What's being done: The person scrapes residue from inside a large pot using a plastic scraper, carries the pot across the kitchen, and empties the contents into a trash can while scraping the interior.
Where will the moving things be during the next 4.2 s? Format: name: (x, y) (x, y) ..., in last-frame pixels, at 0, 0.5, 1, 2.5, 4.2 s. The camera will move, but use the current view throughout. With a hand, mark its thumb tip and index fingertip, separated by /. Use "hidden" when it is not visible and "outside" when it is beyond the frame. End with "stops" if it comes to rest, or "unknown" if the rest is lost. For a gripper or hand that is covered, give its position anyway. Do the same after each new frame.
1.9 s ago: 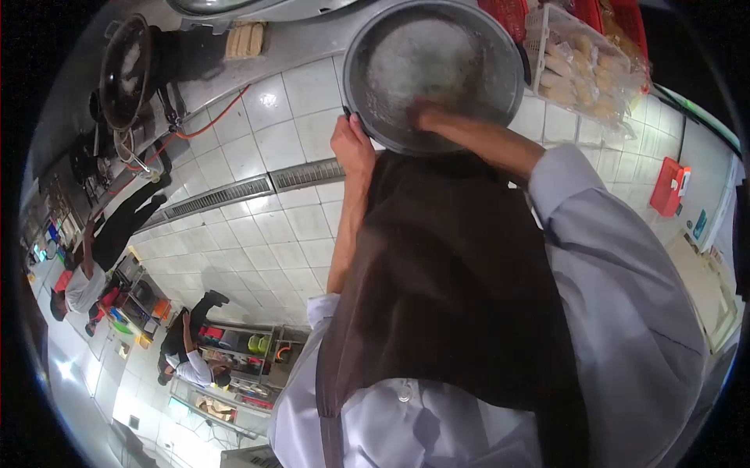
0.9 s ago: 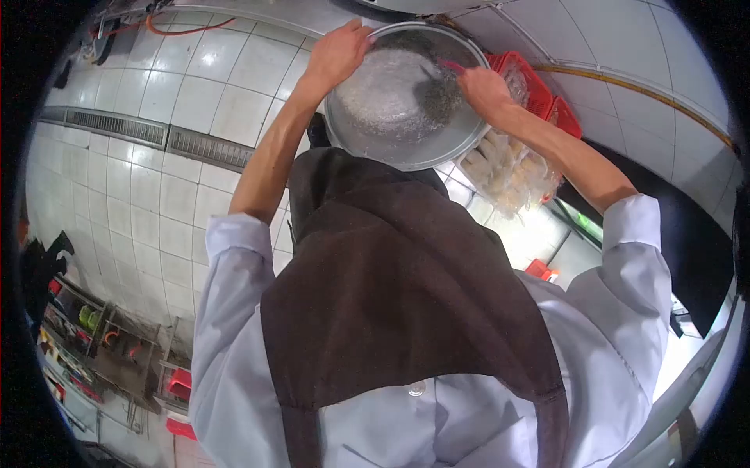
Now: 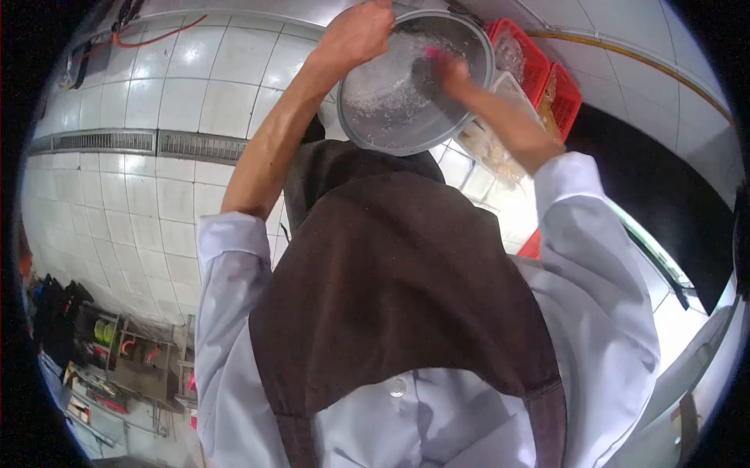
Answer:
pink plastic scraper: (434, 54) (422, 54) (414, 109) (434, 64) (436, 86)
left hand: (381, 27)/(379, 25) (399, 28)/(403, 22) (386, 32)/(391, 28) (345, 48)/(348, 39) (470, 8)/(465, 8)
right hand: (429, 76)/(432, 72) (431, 79)/(438, 78) (430, 101)/(433, 104) (439, 87)/(439, 87) (438, 81)/(441, 81)

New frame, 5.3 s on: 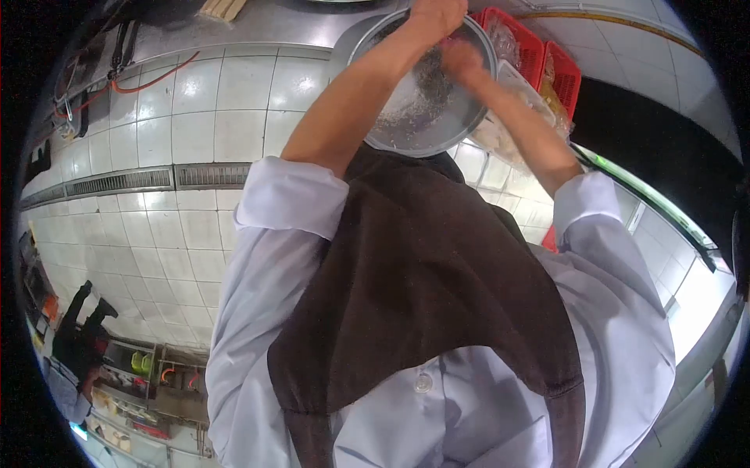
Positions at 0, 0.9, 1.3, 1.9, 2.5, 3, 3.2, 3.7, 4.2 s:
pink plastic scraper: (445, 44) (409, 115) (420, 103) (413, 83) (408, 42) (406, 43) (376, 59) (391, 46) (372, 48)
left hand: (453, 15)/(451, 6) (449, 6)/outside (429, 3)/(419, 3) (415, 9)/(409, 7) (399, 19)/(393, 15) (393, 18)/(386, 13) (379, 13)/(371, 14) (375, 14)/(367, 16) (381, 25)/(378, 19)
right hand: (440, 76)/(441, 77) (420, 112)/(421, 112) (414, 106)/(416, 105) (408, 94)/(409, 96) (423, 64)/(420, 59) (420, 58)/(420, 58) (401, 71)/(395, 63) (416, 58)/(410, 56) (389, 51)/(391, 52)

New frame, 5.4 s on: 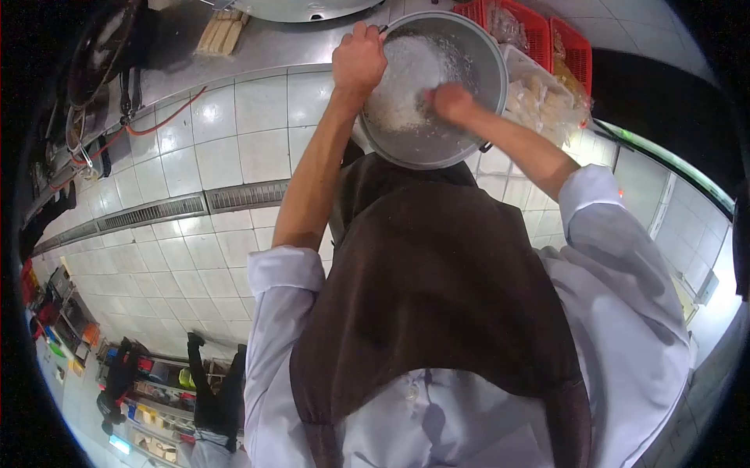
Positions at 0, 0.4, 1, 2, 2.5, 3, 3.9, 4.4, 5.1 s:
large gray metal pot: (431, 90) (435, 93) (434, 94) (421, 100) (432, 103) (435, 100) (420, 101) stops
pink plastic scraper: (430, 96) (438, 106) (439, 94) (429, 114) (413, 114) (397, 132) (396, 112) (395, 132) (386, 140)
left hand: (384, 38)/(373, 40) (396, 45)/(385, 42) (391, 54)/(380, 40) (349, 89)/(345, 76) (367, 104)/(359, 87) (367, 104)/(357, 86) (343, 121)/(334, 108) (344, 122)/(334, 109) (349, 116)/(342, 102)
right hand: (439, 110)/(441, 111) (439, 102)/(440, 101) (430, 107)/(437, 103) (417, 124)/(424, 119) (408, 120)/(407, 112) (406, 132)/(409, 126) (403, 118)/(396, 113) (389, 130)/(387, 124) (372, 133)/(372, 125)

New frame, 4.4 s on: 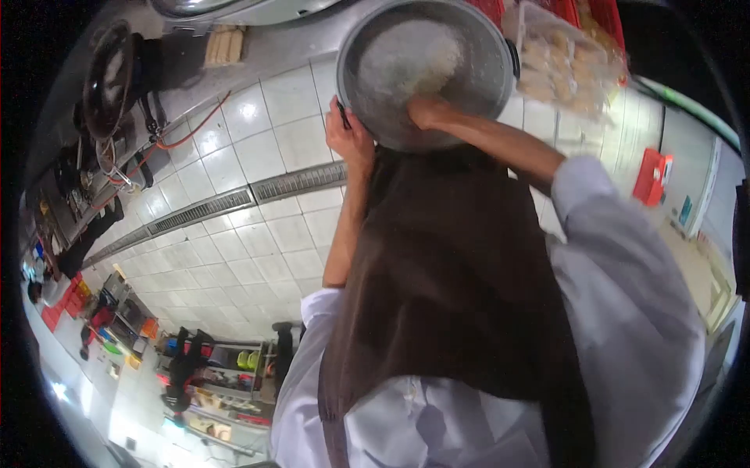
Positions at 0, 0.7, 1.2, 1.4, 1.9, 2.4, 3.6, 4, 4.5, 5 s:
large gray metal pot: (425, 73) (427, 74) (427, 72) (424, 71) (430, 61) (431, 66) (442, 65) (443, 70) stops
pink plastic scraper: (410, 108) (397, 118) (375, 71) (400, 75) (384, 19) (378, 79) (435, 73) (448, 42) (435, 88) (451, 27)
left hand: (348, 107)/(337, 96) (351, 101)/(343, 89) (350, 103)/(344, 92) (348, 107)/(340, 98) (351, 90)/(341, 79) (348, 75)/(338, 63) outside (434, 3)/outside (427, 3)/outside (428, 2)/outside
right hand: (402, 106)/(402, 100) (381, 113)/(381, 105) (391, 91)/(390, 83) (405, 101)/(403, 90) (384, 41)/(382, 47) (388, 80)/(391, 82) (447, 68)/(449, 67) (447, 67)/(448, 66) (442, 72)/(446, 70) (460, 64)/(462, 63)

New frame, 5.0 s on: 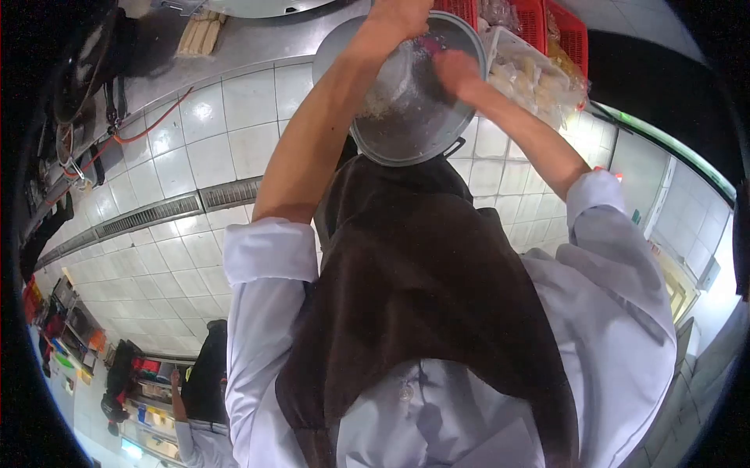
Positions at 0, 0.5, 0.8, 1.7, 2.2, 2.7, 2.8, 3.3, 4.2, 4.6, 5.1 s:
large gray metal pot: (416, 89) (417, 89) (416, 91) (413, 87) (420, 87) (424, 92) (425, 91) (427, 92) stops
pink plastic scraper: (431, 46) (414, 78) (434, 45) (423, 44) hidden hidden hidden (416, 102) (366, 54) (399, 51) (412, 61)
left hand: (419, 19)/(417, 9) (418, 18)/(413, 4) (414, 23)/(410, 13) (414, 20)/(411, 13) (447, 19)/(425, 10) (454, 23)/(427, 16) (454, 22)/(429, 16) (461, 26)/(436, 14) (427, 28)/(414, 19) stops
right hand: (434, 82)/(434, 82) (430, 115)/(438, 119) (432, 97)/(438, 98) (422, 74)/(424, 75) (431, 44)/(432, 42) (430, 56)/(430, 55) (427, 47)/(427, 46) (425, 106)/(426, 105) (377, 78)/(380, 68) (391, 75)/(398, 67) (407, 80)/(402, 81)

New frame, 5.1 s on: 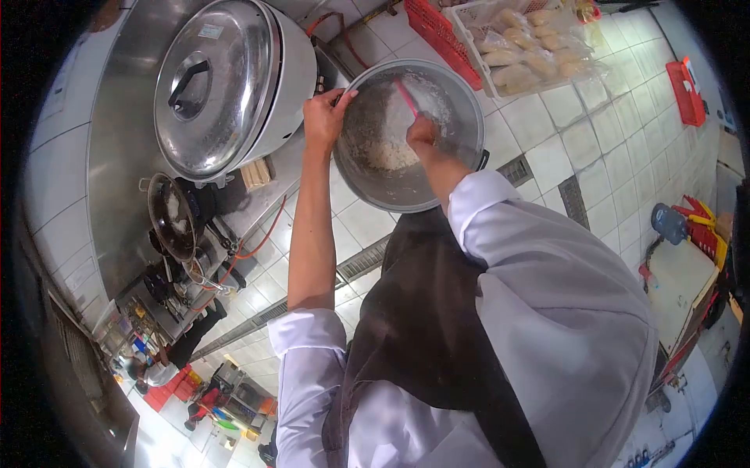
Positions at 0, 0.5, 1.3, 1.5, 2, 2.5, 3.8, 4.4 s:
pink plastic scraper: (409, 99) (387, 125) (398, 72) (434, 78) (413, 113) (437, 110) (396, 89) (439, 127)
left hand: (355, 93)/(345, 90) (351, 95)/(341, 95) (370, 76)/(366, 67) (368, 74)/(366, 64) (370, 78)/(365, 69) (369, 81)/(365, 74) (364, 85)/(353, 79) (358, 89)/(346, 91)
right hand: (417, 118)/(416, 120) (396, 132)/(397, 130) (401, 94)/(401, 90) (428, 86)/(428, 82) (422, 127)/(423, 123) (441, 114)/(441, 113) (417, 110)/(420, 107) (434, 121)/(437, 118)

